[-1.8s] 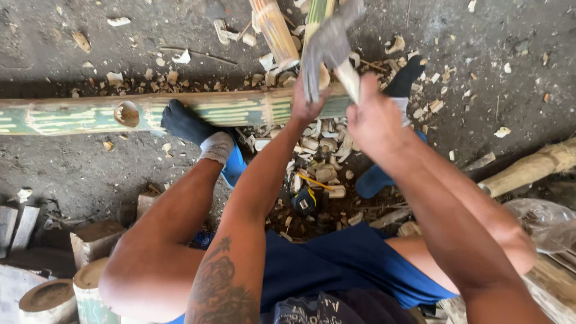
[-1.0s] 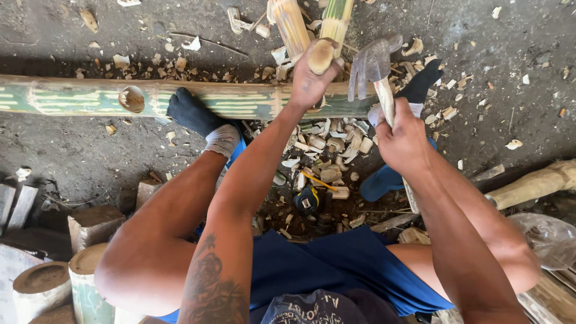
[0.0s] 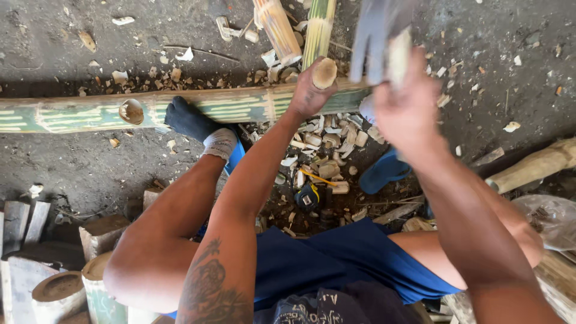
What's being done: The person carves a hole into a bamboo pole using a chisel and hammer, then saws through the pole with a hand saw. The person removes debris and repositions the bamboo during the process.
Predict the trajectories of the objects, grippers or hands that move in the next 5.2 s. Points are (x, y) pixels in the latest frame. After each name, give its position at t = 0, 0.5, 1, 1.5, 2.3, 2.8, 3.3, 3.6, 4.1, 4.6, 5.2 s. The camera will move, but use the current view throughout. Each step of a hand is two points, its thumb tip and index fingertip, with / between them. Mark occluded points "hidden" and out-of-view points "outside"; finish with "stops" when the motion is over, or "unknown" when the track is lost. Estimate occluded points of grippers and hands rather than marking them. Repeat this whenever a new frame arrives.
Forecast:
claw hammer with wooden handle: (394, 47) (400, 44) (349, 81) (358, 70) (347, 55) (375, 45) (352, 59) (321, 87) (338, 58) (302, 65) (303, 36)
chisel with round wooden handle: (321, 77) (310, 78) (302, 79) (302, 66) (302, 71) (319, 68) (304, 80) (297, 90) (277, 68) (283, 80) (287, 68)
left hand: (334, 86)/(327, 62) (326, 87)/(317, 63) (315, 78)/(299, 63) (324, 64)/(317, 51) (323, 74)/(323, 61) (340, 84)/(338, 65) (330, 87)/(331, 72) (312, 82)/(307, 66) (293, 59)/(288, 57) (301, 63)/(291, 53) (307, 67)/(299, 59)
right hand: (375, 85)/(382, 67) (374, 84)/(379, 57) (358, 114)/(362, 105) (364, 106)/(364, 100) (357, 95)/(364, 81) (381, 90)/(386, 76) (363, 95)/(370, 78) (341, 109)/(346, 85) (353, 97)/(356, 84) (334, 84)/(335, 66) (342, 73)/(342, 53)

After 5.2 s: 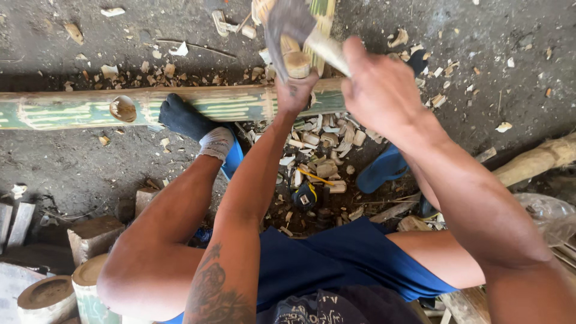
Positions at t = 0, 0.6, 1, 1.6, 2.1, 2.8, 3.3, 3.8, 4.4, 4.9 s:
claw hammer with wooden handle: (317, 41) (384, 45) (345, 100) (359, 34) (356, 13) (334, 83) (359, 34) (331, 90) (389, 35) (326, 77)
chisel with round wooden handle: (296, 72) (305, 89) (300, 74) (301, 69) (301, 72) (312, 88) (299, 74) (296, 80) (305, 67) (310, 83)
left hand: (316, 71)/(308, 63) (320, 92)/(313, 83) (318, 70)/(306, 57) (322, 64)/(309, 51) (320, 73)/(314, 56) (329, 90)/(327, 73) (319, 73)/(311, 63) (315, 76)/(312, 64) (325, 62)/(318, 52) (335, 76)/(332, 65)
right hand: (355, 80)/(356, 60) (369, 81)/(380, 58) (358, 129)/(364, 117) (370, 80)/(371, 72) (365, 64)/(370, 45) (347, 110)/(357, 92) (372, 78)/(373, 69) (350, 116)/(356, 101) (396, 72)/(401, 59) (363, 94)/(365, 77)

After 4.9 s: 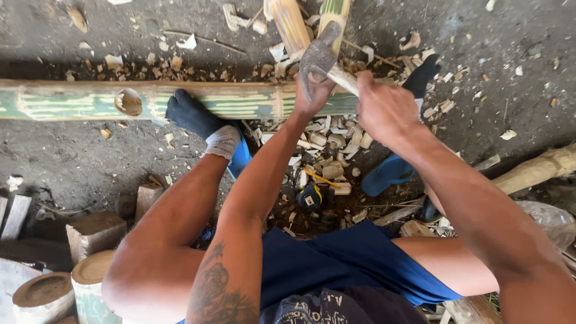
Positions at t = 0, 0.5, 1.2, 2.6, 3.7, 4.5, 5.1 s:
claw hammer with wooden handle: (335, 74) (342, 66) (345, 77) (372, 144) (352, 105) (358, 140) (326, 113)
chisel with round wooden handle: (315, 79) (319, 75) (295, 70) (324, 127) (324, 107) (309, 118) (301, 105)
left hand: (341, 72)/(339, 61) (339, 76)/(335, 66) (317, 80)/(312, 68) (320, 150)/(342, 123) (340, 126)/(345, 112) (313, 137)/(326, 114) (310, 125)/(321, 84)
right hand: (372, 92)/(375, 75) (365, 94)/(371, 79) (363, 118)/(371, 100) (367, 157)/(375, 153) (353, 125)/(354, 117) (355, 151)/(366, 154) (333, 123)/(337, 113)

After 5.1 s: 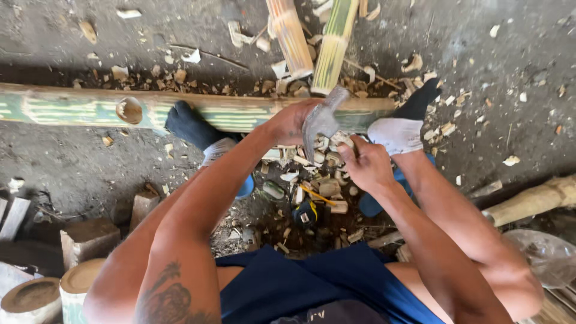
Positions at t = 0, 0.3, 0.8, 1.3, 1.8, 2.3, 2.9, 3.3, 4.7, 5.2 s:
claw hammer with wooden handle: (335, 135) (347, 135) (390, 137) (393, 161) (332, 205) (340, 224) (345, 138) (345, 150) (337, 147) (360, 138)
chisel with round wooden handle: (310, 124) (322, 113) (342, 91) (327, 149) (324, 149) (326, 145) (317, 120) (320, 128) (311, 127) (328, 127)
left hand: (318, 144)/(331, 104) (319, 137)/(332, 108) (343, 106)/(342, 71) (322, 148)/(344, 150) (313, 153)/(332, 150) (313, 152)/(335, 138) (321, 125)/(342, 112) (315, 127)/(339, 115) (316, 139)/(331, 125) (326, 137)/(344, 121)
right hand: (341, 146)/(346, 136) (342, 142)/(344, 139) (387, 152)/(381, 156) (392, 174)/(395, 177) (339, 216)/(361, 205) (333, 217)/(349, 198) (353, 160)/(363, 153) (359, 155)/(362, 154) (341, 179)/(359, 176) (364, 153)/(369, 152)

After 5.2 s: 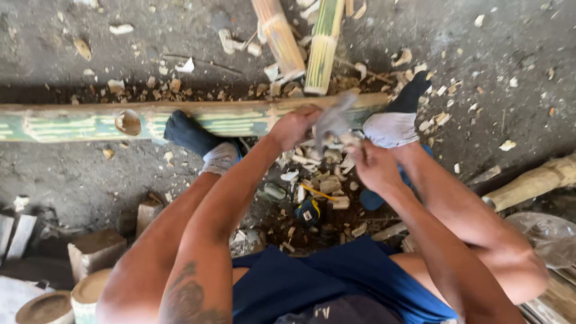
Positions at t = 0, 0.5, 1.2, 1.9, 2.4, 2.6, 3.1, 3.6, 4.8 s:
claw hammer with wooden handle: (344, 133) (380, 136) (354, 155) (349, 141) (359, 168) (353, 168) (331, 181) (313, 197) (348, 172)
chisel with round wooden handle: (313, 126) (344, 138) (329, 134) (323, 130) (335, 151) (311, 146) (301, 139) (298, 138) (309, 137)
left hand: (313, 136)/(328, 119) (341, 157)/(360, 140) (335, 150)/(357, 131) (334, 147)/(351, 122) (333, 163)/(351, 149) (311, 162)/(329, 149) (300, 147)/(314, 138) (299, 146)/(310, 133) (309, 148)/(322, 136)
right hand: (349, 147)/(355, 146) (382, 150)/(381, 145) (357, 171)/(365, 172) (351, 158)/(358, 157) (357, 182)/(361, 182) (354, 181)/(366, 186) (335, 193)/(354, 189) (312, 187)/(332, 180) (350, 182)/(361, 181)

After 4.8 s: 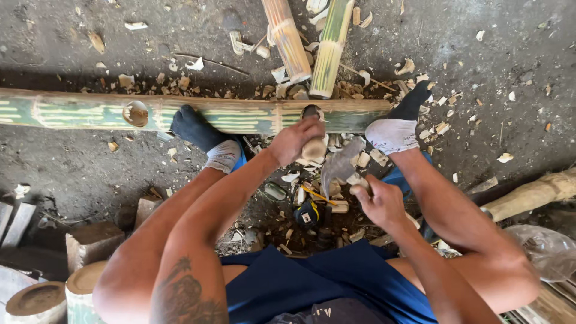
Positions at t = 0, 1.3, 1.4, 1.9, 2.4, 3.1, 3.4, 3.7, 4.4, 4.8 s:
claw hammer with wooden handle: (351, 175) (326, 187) (336, 183) (349, 126) (350, 143) (384, 137) (353, 160) (333, 133) (350, 115) (348, 129)
chisel with round wooden handle: (313, 139) (316, 138) (318, 130) (320, 127) (310, 129) (316, 149) (313, 134) (310, 108) (306, 101) (303, 164)
left hand: (312, 150)/(326, 138) (311, 143)/(329, 137) (315, 143)/(332, 131) (319, 134)/(332, 122) (310, 139)/(324, 122) (310, 158)/(329, 153) (311, 143)/(326, 133) (320, 123)/(331, 101) (312, 118)/(298, 88) (315, 115)/(313, 104)
right hand: (352, 185)/(363, 185) (326, 189)/(343, 180) (326, 178)/(345, 171) (354, 136)/(356, 134) (350, 152)/(355, 149) (380, 153)/(378, 155) (349, 167)/(358, 165) (336, 143)/(346, 143) (352, 137)/(359, 138) (346, 141)/(351, 144)

